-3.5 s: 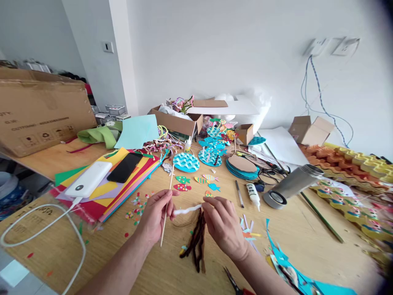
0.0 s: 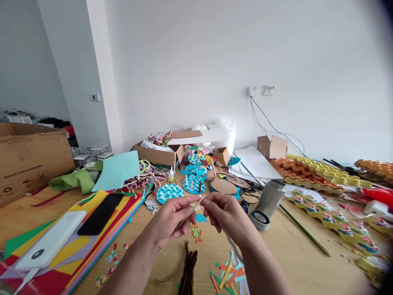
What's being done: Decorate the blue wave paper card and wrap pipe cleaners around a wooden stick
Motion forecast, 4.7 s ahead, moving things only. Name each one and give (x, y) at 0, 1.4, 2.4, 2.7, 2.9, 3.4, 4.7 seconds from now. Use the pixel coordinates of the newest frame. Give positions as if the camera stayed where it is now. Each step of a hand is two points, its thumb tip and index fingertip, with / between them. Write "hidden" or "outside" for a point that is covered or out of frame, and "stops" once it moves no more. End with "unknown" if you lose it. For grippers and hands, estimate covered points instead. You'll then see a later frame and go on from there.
thin wooden stick: (195, 205) hidden hidden hidden (164, 231) (194, 200) hidden
white pipe cleaner: (228, 238) (224, 246) (218, 238) (222, 245) (224, 248) (185, 209) (195, 193)
left hand: (196, 207)/(201, 197) (195, 202)/(193, 206) (196, 200)/(193, 206) (195, 201)/(193, 207) (194, 204)/(196, 210) (192, 201)/(190, 204) (203, 218)/(205, 220)
right hand: (201, 199)/(203, 210) (194, 203)/(197, 216) (194, 203)/(198, 215) (193, 204)/(198, 217) (194, 205)/(198, 217) (201, 204)/(196, 196) (199, 206)/(201, 211)

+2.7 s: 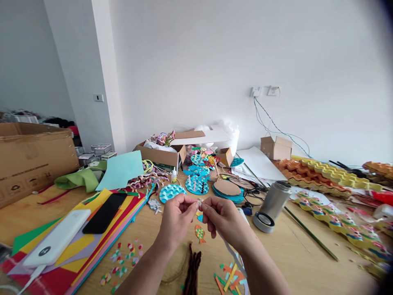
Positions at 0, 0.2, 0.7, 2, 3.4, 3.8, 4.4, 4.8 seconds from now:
thin wooden stick: hidden (169, 231) (199, 201) hidden hidden hidden hidden hidden
white pipe cleaner: (228, 246) (231, 249) (189, 209) (199, 193) (201, 217) (202, 218) (215, 233) (212, 228)
left hand: (200, 201)/(198, 208) (199, 204)/(201, 211) (197, 202)/(194, 204) (208, 218)/(210, 221) (197, 199)/(193, 202) (196, 196)/(193, 196) (197, 199)/(198, 197) (194, 198)/(197, 193)
right hand: (198, 204)/(203, 217) (199, 205)/(203, 217) (206, 204)/(200, 196) (204, 207)/(206, 211) (195, 201)/(197, 206) (194, 198)/(196, 207) (196, 198)/(199, 208) (195, 199)/(195, 205)

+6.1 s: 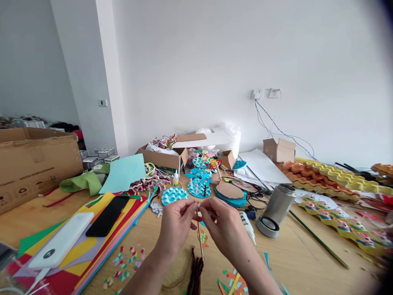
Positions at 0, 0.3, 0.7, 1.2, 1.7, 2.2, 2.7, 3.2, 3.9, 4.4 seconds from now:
thin wooden stick: (200, 235) (198, 224) (197, 214) (195, 201) (213, 194) (229, 187) (232, 195) (225, 192) (234, 190) (226, 191)
white pipe cleaner: (199, 208) hidden hidden hidden (194, 202) (195, 201) (195, 202) (198, 205) stops
left hand: (200, 201)/(202, 205) (195, 198)/(193, 197) (194, 197)/(195, 198) (191, 202)/(194, 212) (191, 204)/(194, 209) (194, 199)/(190, 211) (195, 198)/(193, 208) (195, 207)/(203, 204) (197, 202)/(197, 216) (196, 205)/(202, 204)
right hand: (200, 207)/(201, 216) (194, 208)/(192, 215) (196, 208)/(192, 204) (201, 209)/(193, 211) (197, 200)/(194, 210) (196, 201)/(198, 209) (197, 204)/(195, 207) (199, 203)/(200, 208) (202, 207)/(201, 214) (203, 200)/(202, 210)

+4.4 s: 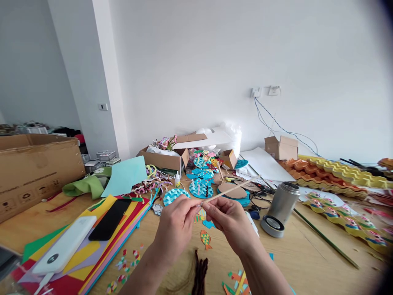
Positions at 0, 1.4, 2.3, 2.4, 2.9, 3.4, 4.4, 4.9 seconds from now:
thin wooden stick: (227, 192) (234, 191) (229, 188) (227, 188) (221, 189) (225, 184) (230, 193) (226, 191)
white pipe cleaner: (200, 204) (201, 207) (200, 212) (200, 211) (199, 206) (201, 208) (203, 216) (202, 212)
left hand: (198, 206)/(203, 205) (200, 209)/(202, 216) (207, 214)/(207, 218) (205, 214)/(205, 210) (200, 207)/(201, 214) (205, 212)/(204, 213) (203, 210)/(207, 204) (207, 212)/(207, 212)
right hand: (204, 201)/(204, 211) (202, 209)/(203, 215) (204, 210)/(209, 220) (202, 208)/(206, 217) (199, 206)/(201, 218) (203, 207)/(203, 217) (208, 217)/(208, 228) (204, 207)/(206, 224)

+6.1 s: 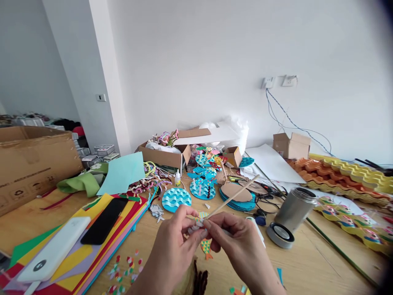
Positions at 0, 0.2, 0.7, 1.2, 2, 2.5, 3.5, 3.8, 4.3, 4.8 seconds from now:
white pipe cleaner: (196, 227) (199, 227) (200, 234) (201, 223) (205, 225) (203, 227) (206, 232) (205, 225) (203, 239) (206, 226)
left hand: (208, 228)/(203, 221) (207, 227)/(207, 232) (204, 229)/(206, 248) (204, 223)/(205, 231) (206, 224)/(208, 236) (213, 231)/(209, 225) (212, 230)/(213, 237) (210, 226)/(212, 238) (210, 228)/(215, 244) (211, 225)/(211, 236)
right hand: (203, 219)/(203, 234) (201, 223)/(200, 234) (206, 234)/(203, 241) (203, 224)/(203, 237) (207, 223)/(206, 233) (206, 220)/(207, 234) (208, 226)/(212, 239) (207, 222)/(207, 238) (210, 228)/(211, 242) (207, 222)/(209, 239)

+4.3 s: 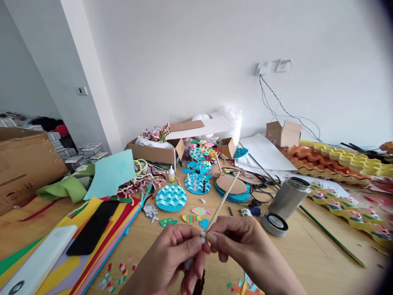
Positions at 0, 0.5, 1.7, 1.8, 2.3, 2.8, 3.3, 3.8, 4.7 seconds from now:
thin wooden stick: (222, 203) (221, 201) (225, 205) (223, 206) (222, 202) (212, 196) (212, 197) (210, 199) (210, 201)
white pipe cleaner: (196, 247) (200, 230) (202, 232) (201, 232) (201, 229) (197, 220) (199, 224) stops
left hand: (204, 234)/(209, 251) (205, 230)/(206, 240) (210, 236)/(207, 237) (209, 233)/(208, 241) (202, 228)/(204, 244) (198, 223)/(200, 235) (200, 224)/(203, 239) (206, 228)/(204, 225) (200, 223)/(199, 231)
right hand: (204, 236)/(205, 250) (201, 226)/(203, 244) (201, 233)/(212, 248) (201, 232)/(210, 247) (204, 228)/(207, 242) (200, 221)/(203, 233) (201, 223)/(199, 231) (197, 225)/(204, 238) (201, 227)/(203, 235)

